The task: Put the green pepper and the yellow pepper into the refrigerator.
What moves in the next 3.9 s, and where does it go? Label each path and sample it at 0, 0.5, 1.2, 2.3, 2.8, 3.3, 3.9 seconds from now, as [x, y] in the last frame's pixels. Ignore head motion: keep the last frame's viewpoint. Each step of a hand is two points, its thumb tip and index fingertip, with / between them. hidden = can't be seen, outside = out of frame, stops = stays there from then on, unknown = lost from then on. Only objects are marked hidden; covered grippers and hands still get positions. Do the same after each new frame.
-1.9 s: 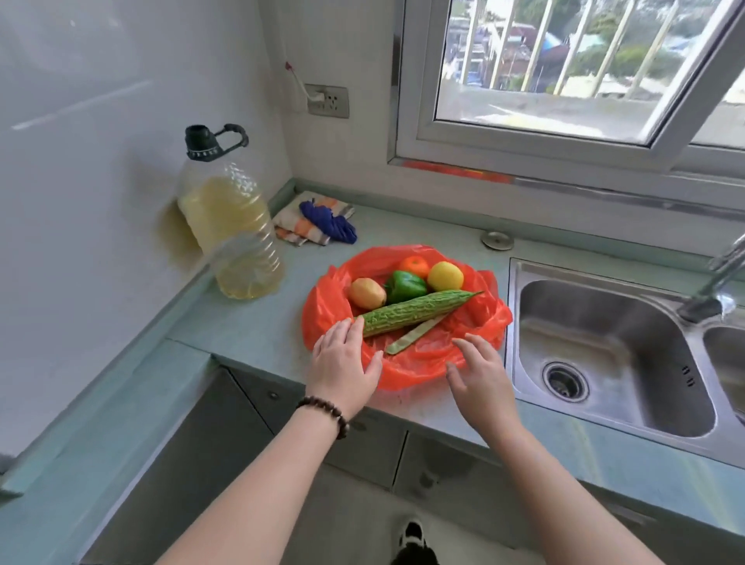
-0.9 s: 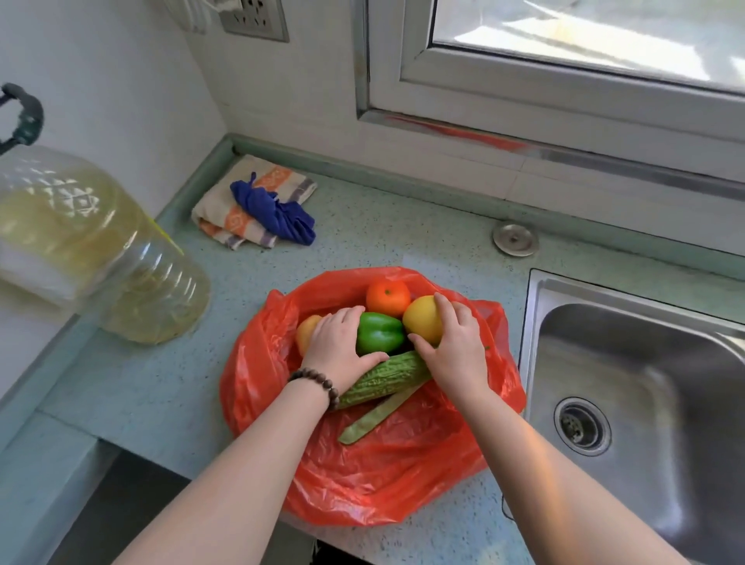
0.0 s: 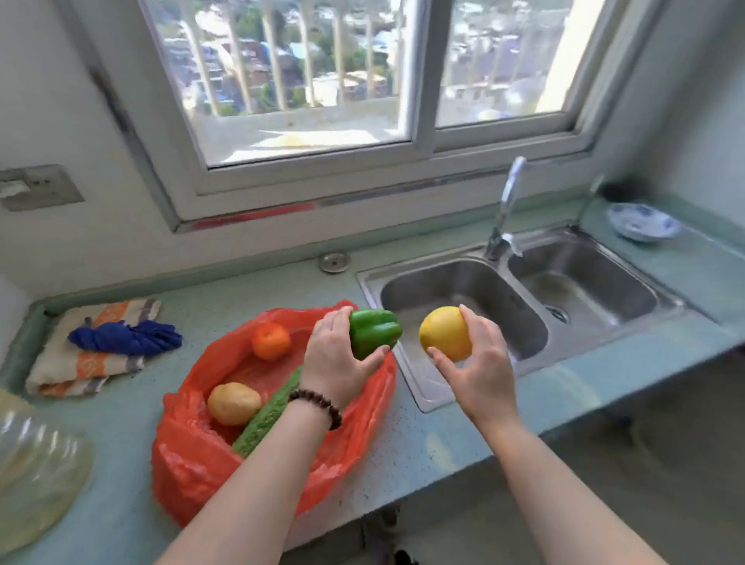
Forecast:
green bell pepper: [372, 332] [714, 539] hidden hidden hidden hidden hidden
yellow apple-shaped pepper: [446, 333] outside hidden hidden hidden hidden hidden
left hand: [385, 345]/[351, 307] outside/[702, 484] unknown
right hand: [430, 349]/[462, 306] outside unknown

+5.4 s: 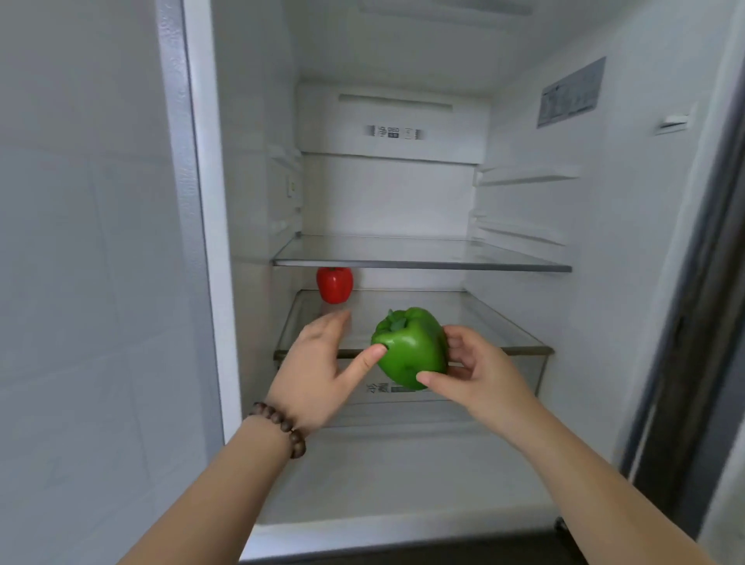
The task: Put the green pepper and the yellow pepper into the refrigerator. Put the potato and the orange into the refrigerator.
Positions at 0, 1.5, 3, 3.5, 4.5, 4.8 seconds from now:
green bell pepper: [410, 347] [333, 291] [335, 282] stops
left hand: [383, 348]/[352, 307] [356, 388]/[342, 348] outside unknown
right hand: [417, 379]/[429, 336] [333, 314]/[340, 302] outside unknown

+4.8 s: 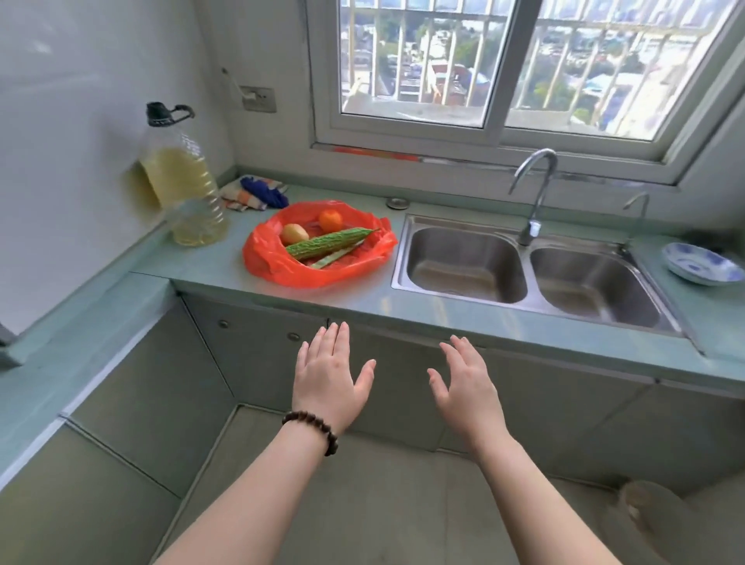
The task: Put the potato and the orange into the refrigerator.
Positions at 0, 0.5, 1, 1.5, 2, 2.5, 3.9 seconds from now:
potato: [293, 234] [293, 234] [293, 234] [295, 231] [298, 230] [350, 213] hidden
orange: [329, 220] [329, 220] [329, 220] [326, 218] [327, 221] [386, 212] hidden
left hand: [370, 355]/[342, 317] [329, 268]/[300, 248] [298, 226]/[280, 215] [305, 228]/[287, 214] [309, 228]/[291, 213] [359, 209]/[348, 201] unknown
right hand: [432, 365]/[443, 338] [382, 277]/[384, 259] [334, 228]/[336, 218] [320, 217]/[324, 206] [320, 224]/[322, 207] [371, 211]/[386, 193] unknown

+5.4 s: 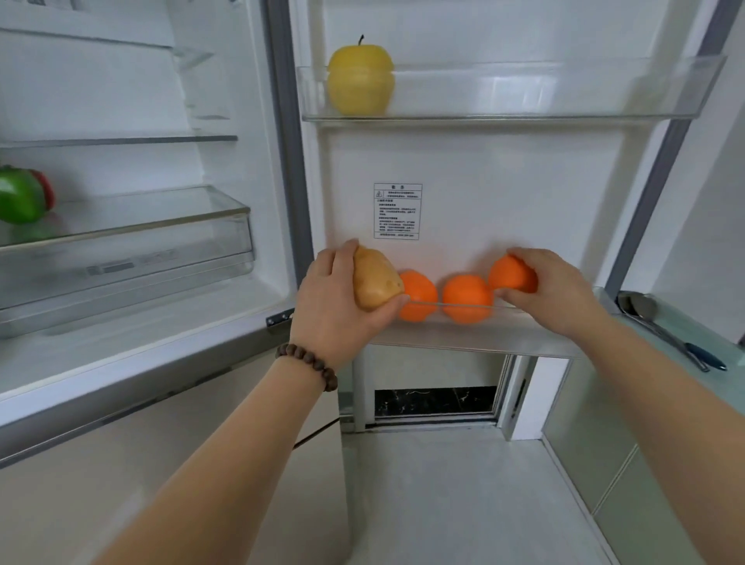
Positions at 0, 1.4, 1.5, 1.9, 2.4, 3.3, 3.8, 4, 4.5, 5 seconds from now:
potato: [372, 278] [294, 287] [257, 293] [75, 283] outside [111, 117] [145, 115] [151, 114] [138, 113] [138, 113]
orange: [512, 276] [515, 311] stops
left hand: [410, 297]/[356, 238] [330, 300]/[276, 244] [294, 306]/[236, 251] [126, 294]/[41, 241] [41, 150]/outside [115, 123]/[107, 103] [158, 117]/[145, 107] [162, 112]/[144, 116] [115, 94]/[92, 83] [104, 180]/[79, 140]
right hand: [496, 293]/[507, 251] [384, 263]/[380, 227] [338, 263]/[334, 227] [189, 264]/[194, 233] [149, 225]/[159, 208] [155, 224]/[162, 221] [155, 225]/[161, 222] [153, 224]/[160, 219] [153, 221]/[162, 217] [158, 231]/[179, 220]

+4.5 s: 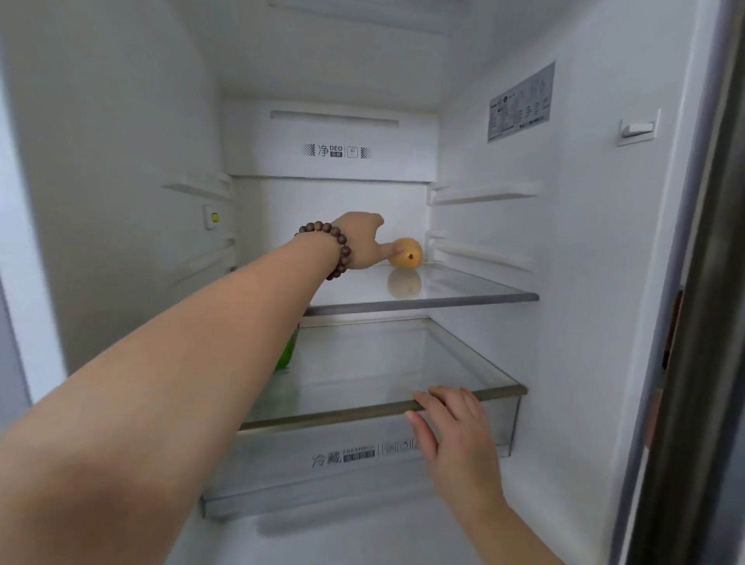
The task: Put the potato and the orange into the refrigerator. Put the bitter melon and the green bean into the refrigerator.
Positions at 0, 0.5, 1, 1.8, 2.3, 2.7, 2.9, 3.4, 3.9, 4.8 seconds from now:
left hand: [401, 243]/[373, 228] [407, 384]/[381, 316] outside/[535, 549] unknown
right hand: [415, 408]/[416, 394] [433, 442]/[446, 410] outside unknown

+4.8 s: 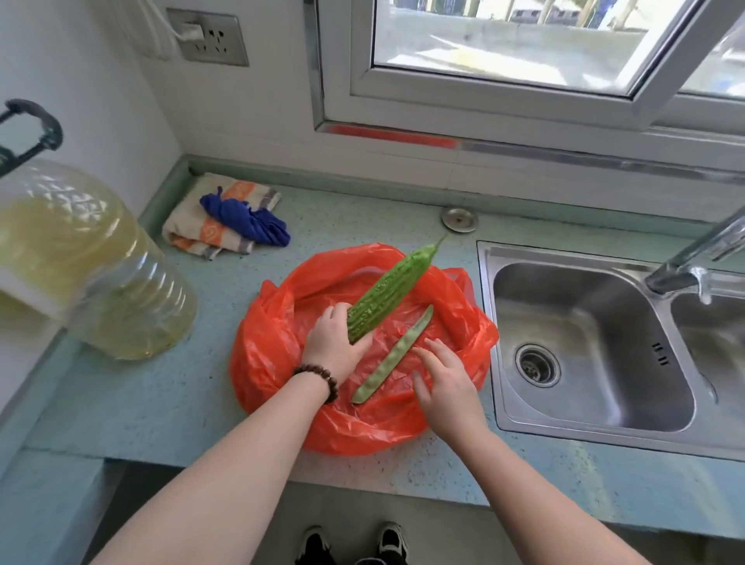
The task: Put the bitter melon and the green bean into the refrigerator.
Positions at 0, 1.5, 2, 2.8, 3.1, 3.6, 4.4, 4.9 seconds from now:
bitter melon: [381, 297] [451, 161] outside hidden hidden hidden hidden hidden
flat green bean: [393, 354] [532, 268] outside hidden hidden hidden hidden hidden
left hand: [372, 328]/[354, 311] [447, 229]/[425, 217] outside unknown
right hand: [414, 368]/[414, 344] [522, 288]/[532, 285] outside unknown

